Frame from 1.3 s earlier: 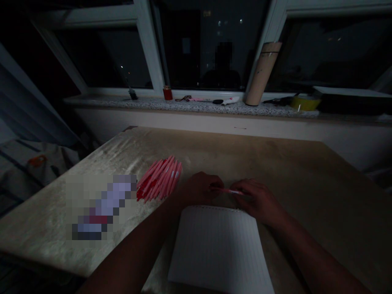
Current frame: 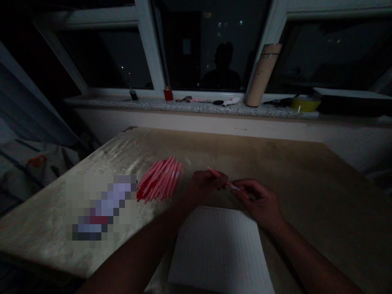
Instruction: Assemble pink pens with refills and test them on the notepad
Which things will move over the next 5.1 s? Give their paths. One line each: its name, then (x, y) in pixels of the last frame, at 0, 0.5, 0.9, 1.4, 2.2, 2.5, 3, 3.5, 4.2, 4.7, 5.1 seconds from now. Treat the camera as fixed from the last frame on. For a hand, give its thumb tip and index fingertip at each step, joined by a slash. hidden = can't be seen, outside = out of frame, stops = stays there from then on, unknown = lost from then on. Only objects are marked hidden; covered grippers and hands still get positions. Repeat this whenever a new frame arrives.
pink pen front section with refill: (218, 176) (218, 175) (218, 174) (216, 171) (215, 170) (216, 171) (216, 170) (218, 172) (218, 172) (215, 170) (202, 160)
pink pen rear barrel: (240, 192) (239, 192) (236, 191) (235, 192) (233, 192) (232, 191) (232, 191) (232, 191) (235, 190) (234, 187) (233, 187)
left hand: (227, 178)/(227, 184) (228, 177)/(230, 184) (228, 176)/(228, 182) (228, 176)/(224, 177) (225, 173)/(221, 175) (227, 176)/(224, 176) (227, 175)/(223, 177) (230, 181)/(226, 178) (228, 177)/(229, 181) (225, 172)/(225, 178) (209, 161)/(211, 161)
right hand: (235, 191)/(235, 188) (235, 192)/(236, 192) (238, 184)/(233, 180) (235, 190)/(231, 181) (231, 195)/(233, 185) (231, 196)/(233, 185) (231, 196)/(230, 187) (232, 196)/(230, 187) (234, 192)/(231, 187) (234, 190)/(230, 185) (234, 190)/(229, 183)

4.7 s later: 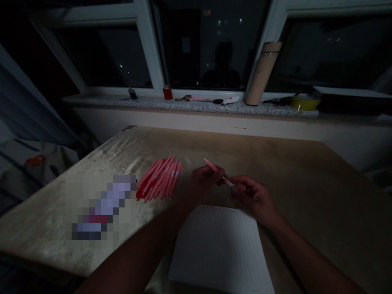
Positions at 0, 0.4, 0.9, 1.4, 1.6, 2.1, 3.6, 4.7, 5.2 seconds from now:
pink pen front section with refill: (214, 169) (201, 159) (214, 183) (220, 186) (221, 186) (220, 182) (221, 187) (214, 179) (212, 159)
pink pen rear barrel: (234, 186) (233, 186) (233, 189) (236, 187) (242, 187) (238, 183) (245, 183) (237, 179) (232, 185)
left hand: (225, 171)/(225, 177) (209, 160)/(210, 160) (217, 182)/(210, 183) (226, 190)/(227, 188) (229, 190)/(230, 186) (231, 186)/(230, 182) (235, 191)/(233, 194) (206, 184)/(209, 186) (217, 165)/(217, 162)
right hand: (234, 189)/(230, 184) (234, 189)/(229, 182) (232, 192)/(228, 189) (238, 188)/(235, 179) (253, 179)/(249, 171) (244, 176)/(241, 174) (246, 175)/(246, 170) (240, 181)/(237, 173) (232, 187)/(231, 178)

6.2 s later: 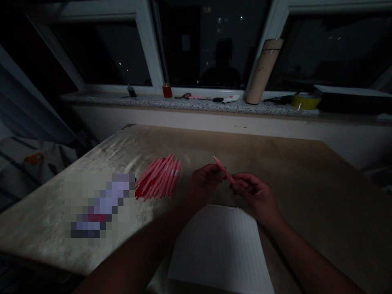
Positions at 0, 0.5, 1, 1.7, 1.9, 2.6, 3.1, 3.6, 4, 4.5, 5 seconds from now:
pink pen front section with refill: (221, 167) (222, 167) (219, 163) (222, 168) (221, 167) (216, 166) (218, 171) (213, 169) (206, 169) (215, 179) (216, 180)
left hand: (227, 173)/(228, 175) (227, 173)/(228, 176) (222, 168)/(223, 170) (225, 173)/(227, 174) (225, 173)/(227, 176) (221, 170)/(216, 159) (214, 163)/(219, 159) (201, 158)/(211, 158) (195, 154)/(204, 157) (207, 162)/(217, 166) (210, 162)/(219, 168)
right hand: (233, 187)/(233, 179) (236, 186)/(234, 179) (236, 185)/(235, 178) (235, 185)/(235, 177) (235, 185)/(235, 178) (237, 184)/(233, 178) (237, 184)/(234, 178) (236, 185)/(233, 177) (234, 187)/(230, 183) (232, 190)/(234, 188) (233, 190)/(236, 190)

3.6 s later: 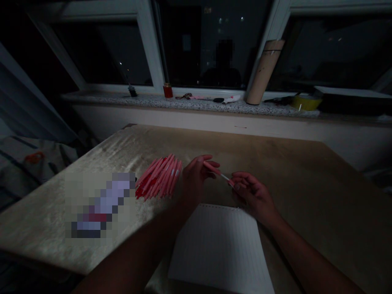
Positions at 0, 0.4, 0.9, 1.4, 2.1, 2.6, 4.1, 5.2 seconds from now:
pink pen front section with refill: (213, 169) (206, 169) (215, 179) (216, 180) (212, 176) (218, 185) (217, 189) (215, 190)
pink pen rear barrel: (234, 185) (233, 185) (234, 189) (236, 189) (231, 184) (240, 189) stops
left hand: (201, 158)/(211, 158) (196, 155)/(204, 157) (208, 162)/(218, 167) (210, 163)/(220, 169) (214, 164)/(217, 177) (225, 178)/(223, 191) (228, 182)/(223, 196) (227, 179)/(224, 193)
right hand: (237, 186)/(234, 177) (234, 188)/(230, 184) (233, 190)/(234, 188) (234, 190)/(237, 190) (233, 188)/(232, 179) (234, 186)/(238, 177) (242, 184)/(246, 174) (239, 185)/(244, 173)

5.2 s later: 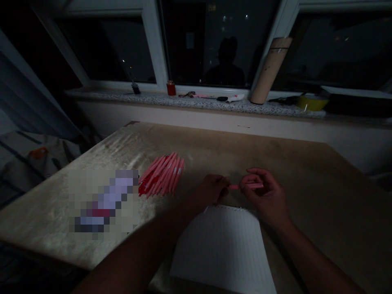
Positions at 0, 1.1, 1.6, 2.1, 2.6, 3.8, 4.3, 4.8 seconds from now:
pink pen front section with refill: (218, 189) (210, 197) (210, 194) (211, 194) (215, 195) (222, 180) (221, 179) (217, 195)
pink pen rear barrel: (246, 186) (249, 185) (249, 200) (244, 206) (240, 206) (240, 198) (243, 188) (246, 182)
left hand: (230, 179)/(227, 192) (232, 183)/(226, 191) (231, 179)/(224, 188) (229, 178)/(229, 184) (229, 176)/(234, 184) stops
right hand: (243, 185)/(248, 173) (245, 183)/(249, 173) (240, 181)/(238, 182) (234, 185)/(233, 190) (232, 185)/(230, 190) (231, 189)/(230, 189) (234, 190)/(236, 184) (237, 187)/(244, 170)

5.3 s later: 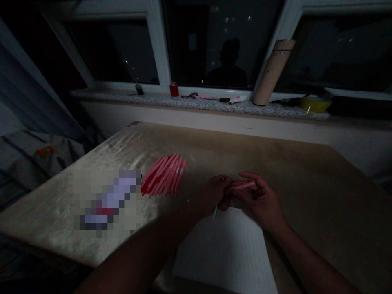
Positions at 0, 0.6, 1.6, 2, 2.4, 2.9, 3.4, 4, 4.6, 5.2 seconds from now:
pink pen front section with refill: (220, 198) (219, 200) (213, 180) (211, 171) (212, 188) (215, 187) (212, 177) (214, 165) (210, 164) (223, 168)
pink pen rear barrel: (243, 185) (243, 193) (242, 183) (235, 188) (236, 185) (239, 184) (240, 185) (234, 187) stops
left hand: (233, 179)/(235, 188) (232, 177)/(236, 180) (217, 163)/(220, 167) (205, 153)/(211, 157) (220, 170)/(218, 175) (215, 187)/(212, 190) (215, 178)/(216, 182) (218, 156)/(224, 156) (202, 150)/(211, 149) (226, 165)/(228, 169)
right hand: (235, 191)/(240, 175) (233, 193)/(237, 195) (244, 183)/(249, 179) (234, 190)/(240, 190) (235, 188)/(242, 188) (237, 186)/(242, 187) (237, 187)/(238, 184) (231, 188)/(230, 182) (233, 188)/(233, 180) (234, 191)/(235, 180)

